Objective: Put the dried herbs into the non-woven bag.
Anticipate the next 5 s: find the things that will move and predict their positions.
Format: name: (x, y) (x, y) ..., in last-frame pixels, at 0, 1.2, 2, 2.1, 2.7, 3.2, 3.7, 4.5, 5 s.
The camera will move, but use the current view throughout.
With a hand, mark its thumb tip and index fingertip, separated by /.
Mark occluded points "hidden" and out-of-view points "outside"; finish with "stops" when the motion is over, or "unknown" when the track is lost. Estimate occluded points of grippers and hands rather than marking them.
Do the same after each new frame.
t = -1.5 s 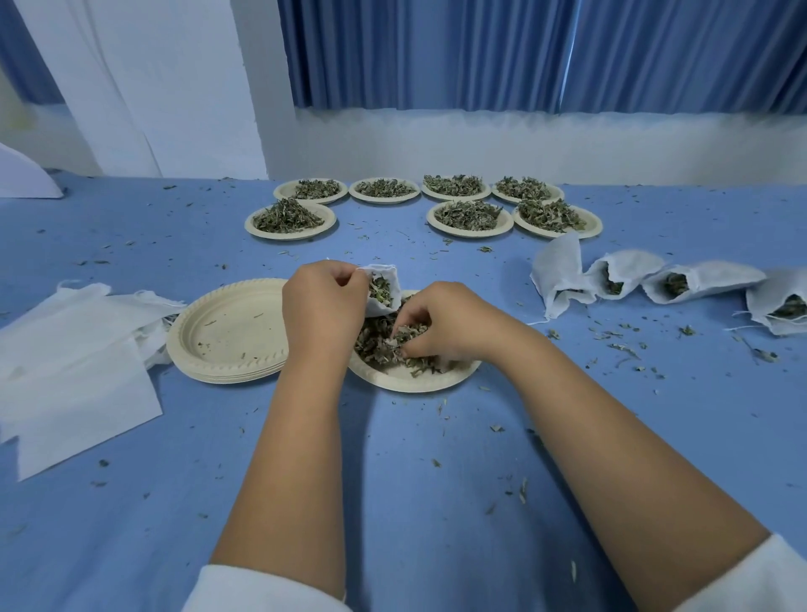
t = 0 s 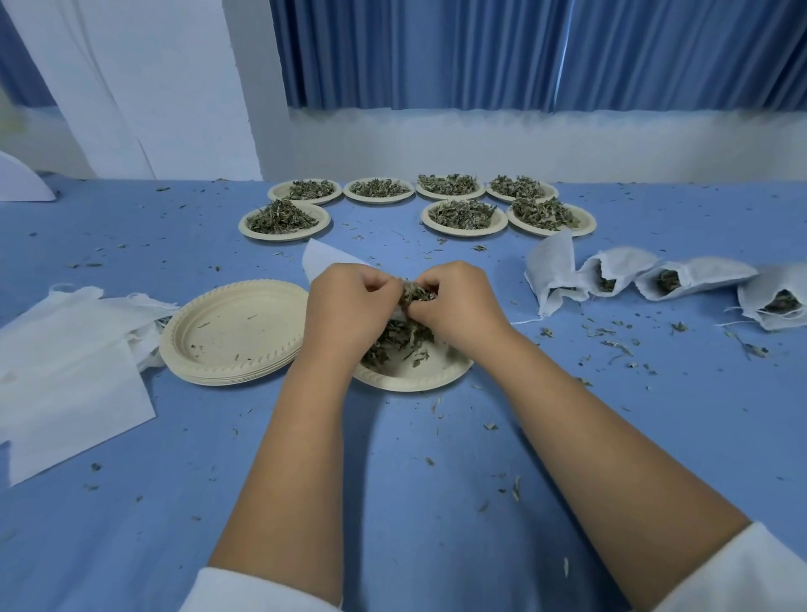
white non-woven bag: (330, 260) (300, 281) (398, 279) (402, 279) (413, 288) (392, 278) (384, 282) (385, 289) (375, 284)
bunch of dried herbs: (415, 294) (398, 289) (410, 305) (411, 306) (408, 346) (397, 288) (400, 341) (400, 341) (381, 333)
left hand: (389, 283)/(393, 308) (375, 273)/(390, 292) (382, 265)/(394, 278) (389, 269)/(402, 281) (413, 277)/(421, 284) (372, 263)/(382, 272) (376, 255)/(378, 277) (372, 269)/(374, 274) (355, 264)/(363, 267)
right hand: (413, 307)/(423, 313) (397, 284)/(399, 275) (392, 286)/(400, 281) (394, 287)/(403, 282) (401, 297)/(414, 299) (402, 278)/(400, 277) (384, 289)/(396, 280) (392, 289)/(397, 284) (377, 346)/(382, 337)

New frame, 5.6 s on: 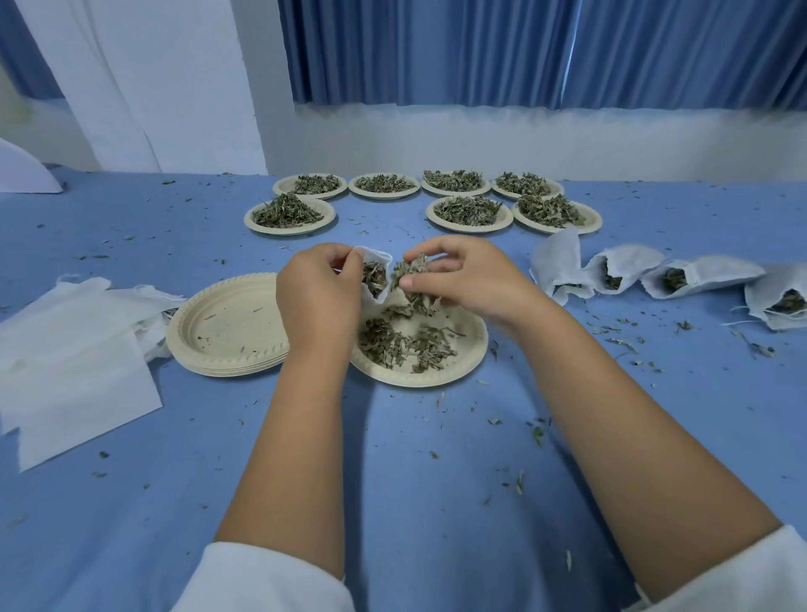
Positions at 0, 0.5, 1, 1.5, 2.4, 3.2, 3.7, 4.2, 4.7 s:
white non-woven bag: (375, 273) (387, 289) (391, 288) (315, 256) (302, 287) (395, 275) (395, 282) (409, 300) (397, 280)
bunch of dried herbs: (414, 283) (405, 263) (405, 267) (415, 276) (416, 302) (400, 284) (406, 345) stops
left hand: (352, 245)/(361, 254) (373, 259)/(385, 285) (381, 250)/(388, 280) (403, 257)/(407, 273) (398, 265)/(406, 279) (380, 258)/(389, 270) (381, 256)/(391, 265) (413, 268)/(417, 281) (372, 255)/(382, 267)
right hand: (397, 283)/(402, 260) (397, 262)/(406, 243) (395, 279)/(417, 244) (407, 291)/(404, 280) (395, 285)/(405, 277) (410, 273)/(407, 273) (395, 286)/(409, 273) (395, 299)/(397, 296) (407, 282)/(405, 288)

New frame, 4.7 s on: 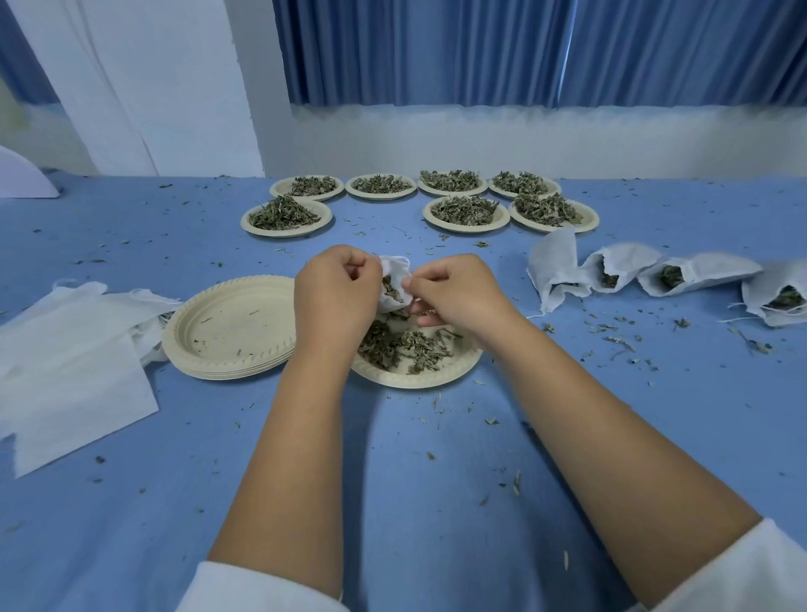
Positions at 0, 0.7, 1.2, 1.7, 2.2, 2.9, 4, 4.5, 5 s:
white non-woven bag: (393, 281) (375, 280) (377, 281) (374, 279) (389, 283) (307, 282) (401, 282) (413, 286) (399, 283)
bunch of dried herbs: (403, 346) (403, 346) (386, 336) (397, 332) (406, 288) (405, 292) (426, 353) stops
left hand: (367, 257)/(378, 268) (344, 256)/(354, 259) (350, 258)/(358, 261) (346, 258)/(357, 262) (375, 260)/(385, 267) (386, 265)/(396, 280) (390, 263)/(404, 272) (401, 272)/(413, 282) (381, 262)/(392, 271)
right hand: (403, 283)/(402, 289) (435, 308)/(406, 297) (370, 360)/(368, 326) (379, 344)/(373, 332) (393, 284)/(409, 265) (413, 279)/(396, 269) (395, 296)/(392, 282) (409, 295)/(413, 306) (392, 297)/(401, 300)

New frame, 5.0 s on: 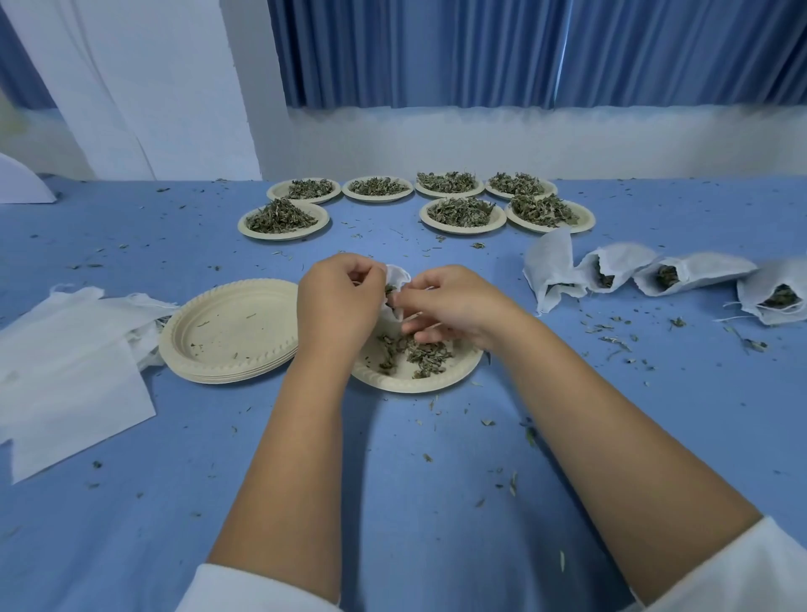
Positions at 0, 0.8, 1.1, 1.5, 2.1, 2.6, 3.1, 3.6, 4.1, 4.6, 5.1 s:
white non-woven bag: (395, 285) (382, 281) (377, 280) (378, 281) (378, 281) (386, 292) (310, 297) (310, 295) (301, 300) (402, 287) (409, 296)
bunch of dried herbs: (422, 356) (397, 356) (394, 357) (381, 361) (384, 352) (403, 276) (424, 287) (417, 328) (409, 298) (425, 353) (425, 353)
left hand: (376, 265)/(388, 273) (357, 257)/(370, 263) (348, 251)/(359, 256) (349, 254)/(362, 261) (350, 254)/(363, 262) (367, 264)/(385, 270) (407, 279)/(417, 283) (407, 291)/(417, 298) (401, 272)/(412, 281) (398, 264)/(409, 273) (404, 274)/(414, 281)
right hand: (389, 299)/(398, 302) (395, 299)/(396, 331) (421, 367)/(384, 329) (382, 383)/(349, 352) (372, 370)/(360, 360) (393, 287)/(392, 273) (412, 291)/(408, 289) (402, 321)/(406, 329) (409, 292)/(404, 282) (391, 286)/(393, 289) (398, 294)/(397, 300)

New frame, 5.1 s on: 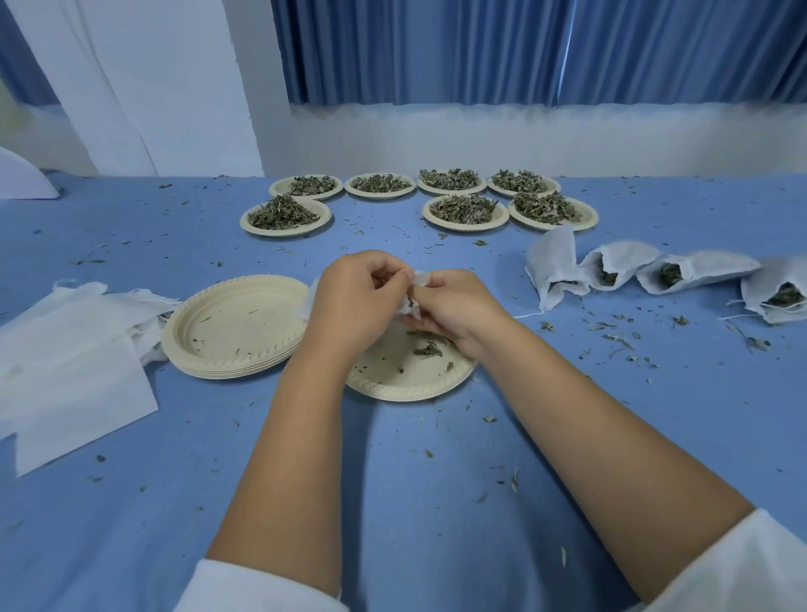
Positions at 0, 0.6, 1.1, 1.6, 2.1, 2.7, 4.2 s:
white non-woven bag: (411, 293) (413, 284) (397, 284) (393, 282) (392, 281) (393, 282) (394, 294)
bunch of dried herbs: (426, 350) (426, 350) (426, 350) (403, 374) (389, 375) (378, 366) hidden
left hand: (406, 270)/(416, 278) (405, 263)/(414, 270) (377, 251)/(390, 263) (369, 250)/(382, 259) (366, 250)/(380, 257) (368, 251)/(381, 258) (384, 254)/(400, 265)
right hand: (401, 291)/(399, 296) (412, 298)/(404, 297) (431, 315)/(435, 335) (423, 329)/(388, 354) (413, 380)/(383, 356) (376, 377)/(352, 376) (404, 285)/(386, 280)

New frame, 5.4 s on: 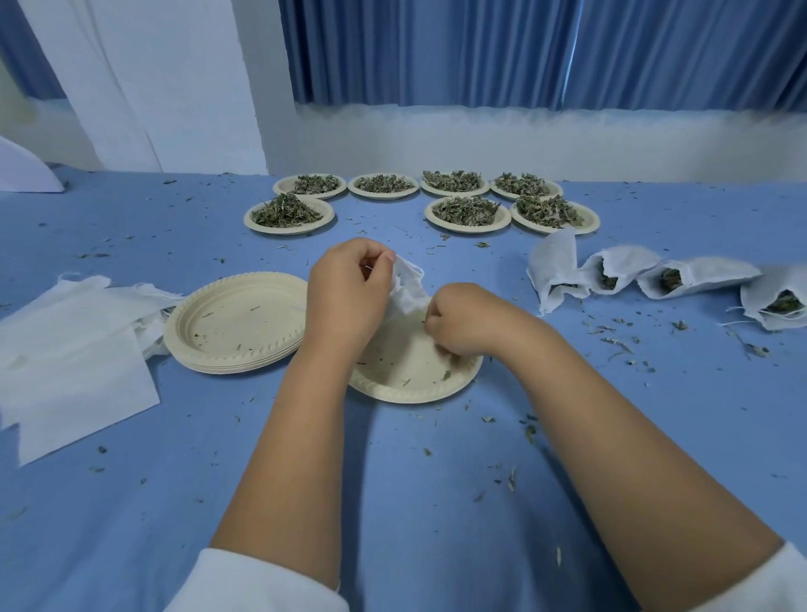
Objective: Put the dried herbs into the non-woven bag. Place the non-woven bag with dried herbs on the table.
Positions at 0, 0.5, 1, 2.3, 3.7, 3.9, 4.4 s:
white non-woven bag: (405, 284) (406, 286) (405, 285) (404, 294) (430, 275) (412, 272) (436, 255)
left hand: (385, 250)/(398, 262) (385, 250)/(396, 261) (381, 248)/(394, 259) (394, 256)/(406, 265) (412, 243)/(424, 247) (386, 231)/(399, 233) (437, 271)/(448, 258)
right hand: (441, 322)/(446, 339) (432, 339)/(418, 365) (401, 387)/(375, 376) (412, 278)/(409, 288) (422, 280)/(418, 284) (415, 260)/(419, 281) (447, 266)/(453, 253)

